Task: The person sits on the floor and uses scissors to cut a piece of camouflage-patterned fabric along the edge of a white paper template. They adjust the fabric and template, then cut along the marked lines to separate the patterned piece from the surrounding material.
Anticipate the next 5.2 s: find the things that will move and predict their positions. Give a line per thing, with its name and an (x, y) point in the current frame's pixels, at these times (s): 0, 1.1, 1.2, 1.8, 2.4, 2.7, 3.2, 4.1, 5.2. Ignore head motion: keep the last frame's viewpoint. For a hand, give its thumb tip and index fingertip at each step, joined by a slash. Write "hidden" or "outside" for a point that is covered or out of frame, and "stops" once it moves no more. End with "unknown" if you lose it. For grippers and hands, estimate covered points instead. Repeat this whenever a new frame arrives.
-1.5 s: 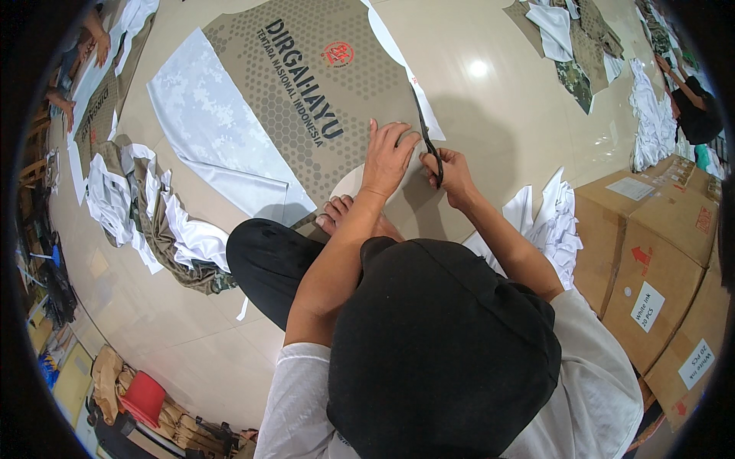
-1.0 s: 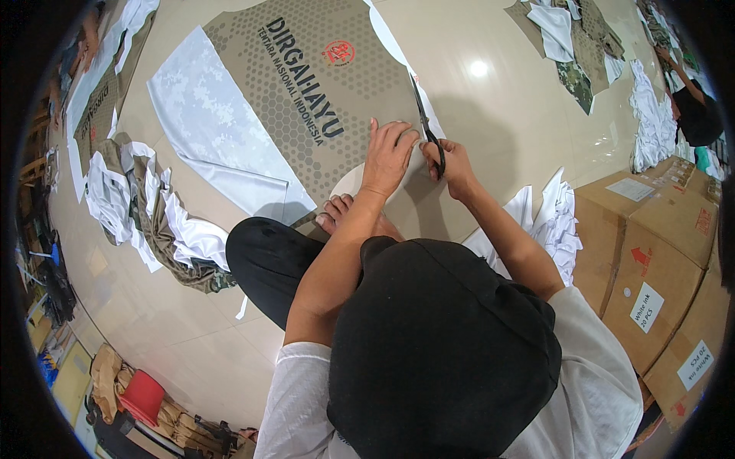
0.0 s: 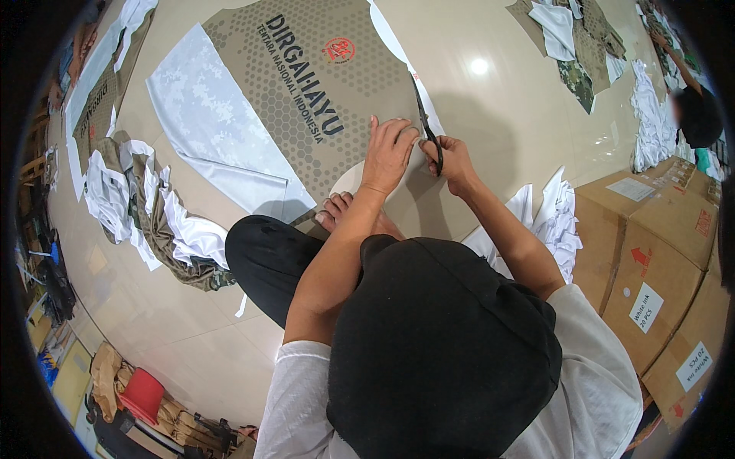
black scissors: (428, 132) (426, 123) (426, 123) (425, 114) (425, 116) (451, 132) (464, 113) (458, 115) (452, 124)
right hand: (422, 143)/(431, 152) (420, 135)/(428, 143) (420, 135)/(429, 143) (420, 127)/(426, 135) (419, 128)/(427, 136) (452, 148)/(459, 157) (474, 131)/(486, 132) (467, 132)/(476, 134) (459, 141)/(466, 147)

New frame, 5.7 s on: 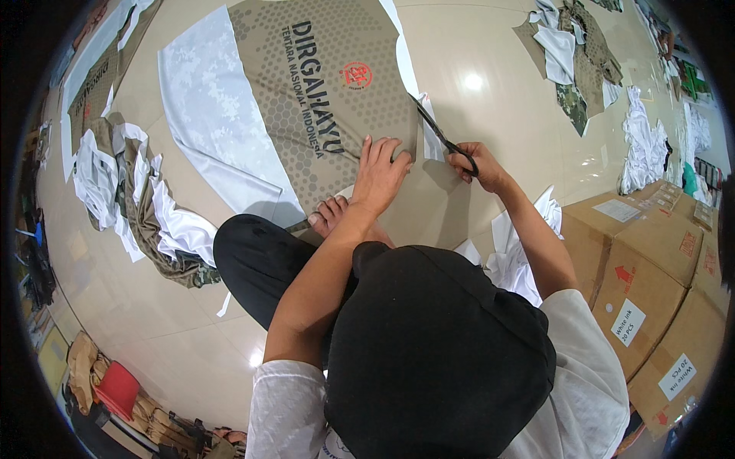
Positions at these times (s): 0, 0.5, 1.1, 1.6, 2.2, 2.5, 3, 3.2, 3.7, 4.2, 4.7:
black scissors: (446, 140) (446, 141) (444, 139) (440, 141) (436, 141) (434, 136) (433, 135) (432, 136) (429, 137) (426, 128) (423, 130)
right hand: (449, 159)/(456, 166) (451, 159)/(459, 165) (445, 155)/(454, 162) (441, 158)/(449, 165) (436, 156)/(443, 165) (431, 148)/(437, 158) (429, 148)/(433, 156) (428, 149)/(432, 158) (425, 149)/(429, 158) (418, 136)/(423, 146) (415, 138)/(421, 148)

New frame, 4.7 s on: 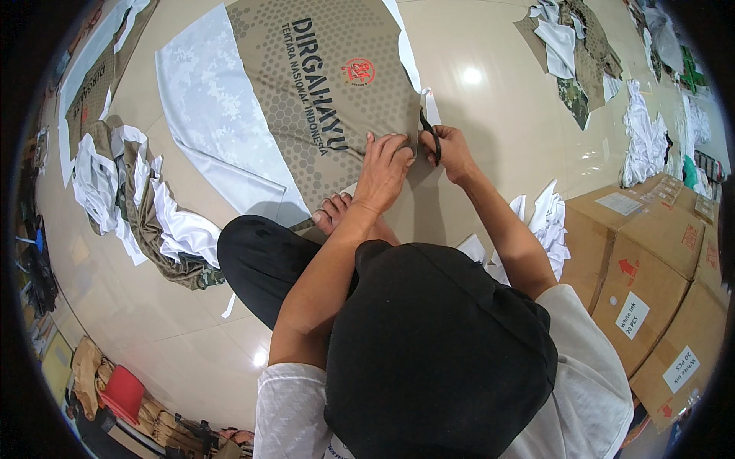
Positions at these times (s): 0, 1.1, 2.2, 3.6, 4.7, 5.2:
black scissors: (426, 125) (421, 114) (410, 104) (405, 94) stops
left hand: (409, 163)/(408, 153) (408, 164)/(408, 155) (402, 160)/(400, 150) (397, 157)/(393, 148) stops
right hand: (419, 134)/(425, 143) (411, 119)/(418, 133) (405, 111)/(409, 124) (397, 99)/(399, 112) (394, 95)/(397, 106) (389, 89)/(387, 104)

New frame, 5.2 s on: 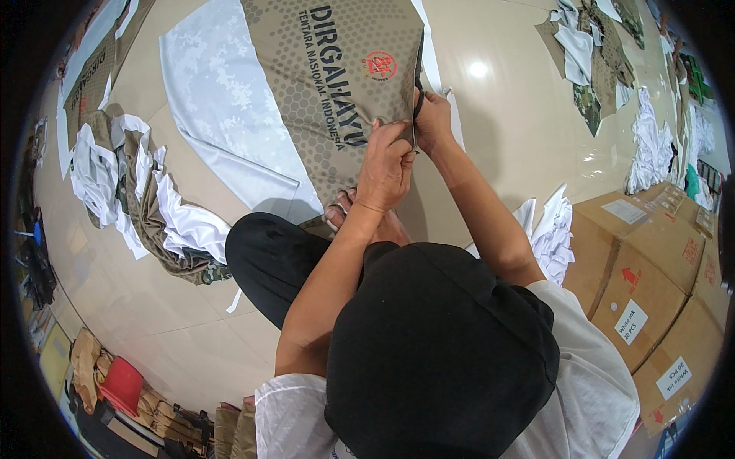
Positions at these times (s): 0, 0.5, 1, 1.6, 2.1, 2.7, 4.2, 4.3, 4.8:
black scissors: (419, 86) (422, 75) (421, 60) (422, 51) (456, 111) (459, 131) stops
khaki printed fabric panel with white edges: (316, 90) (315, 91) (316, 91) (316, 90) (317, 99) (325, 115) stops
left hand: (412, 152)/(408, 145) (410, 151)/(405, 145) (411, 152)/(407, 146) (410, 151)/(406, 144) (428, 163)/(424, 156) (418, 172)/(417, 155) (422, 171)/(431, 158) stops
right hand: (407, 84)/(404, 99) (406, 84)/(398, 89) (404, 82)/(397, 84) (406, 82)/(392, 79) (454, 127)/(457, 137) (453, 147)/(458, 156) stops

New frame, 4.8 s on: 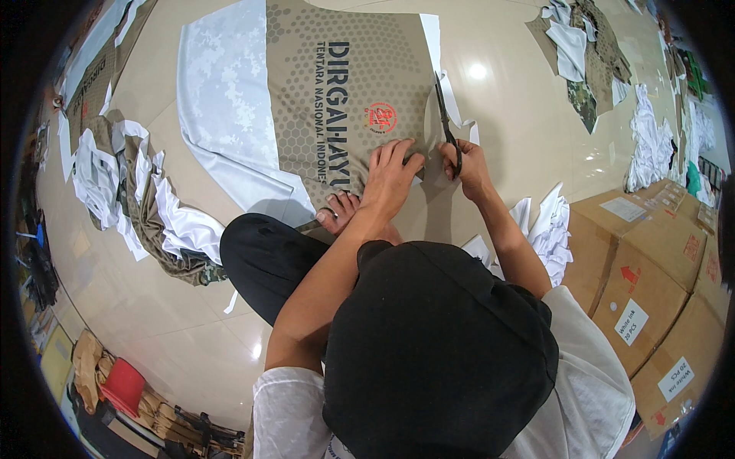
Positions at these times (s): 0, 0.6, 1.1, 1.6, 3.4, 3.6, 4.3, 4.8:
black scissors: (448, 131) (446, 121) (446, 119) (444, 113) (442, 101) (442, 101) (440, 92) (440, 85)
right hand: (441, 145)/(447, 157) (439, 135)/(444, 145) (439, 134)/(446, 144) (437, 128)/(443, 138) (435, 113)/(442, 123) (435, 113)/(442, 124) (433, 105)/(439, 116) (433, 97)/(440, 108)

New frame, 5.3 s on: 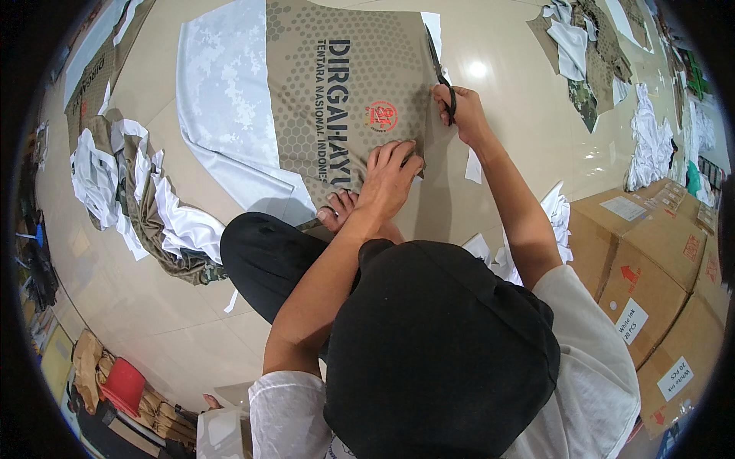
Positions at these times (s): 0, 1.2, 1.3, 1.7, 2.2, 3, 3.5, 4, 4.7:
black scissors: (441, 77) (439, 72) (439, 72) (438, 67) (438, 63) (437, 61) (437, 57) stops
right hand: (434, 89)/(441, 102) (432, 84)/(439, 94) (432, 84)/(438, 94) (431, 78)/(440, 91) (431, 76)/(440, 86) (429, 71)/(438, 82) (429, 69)/(437, 80) (431, 69)/(440, 79) (437, 68)/(445, 78)

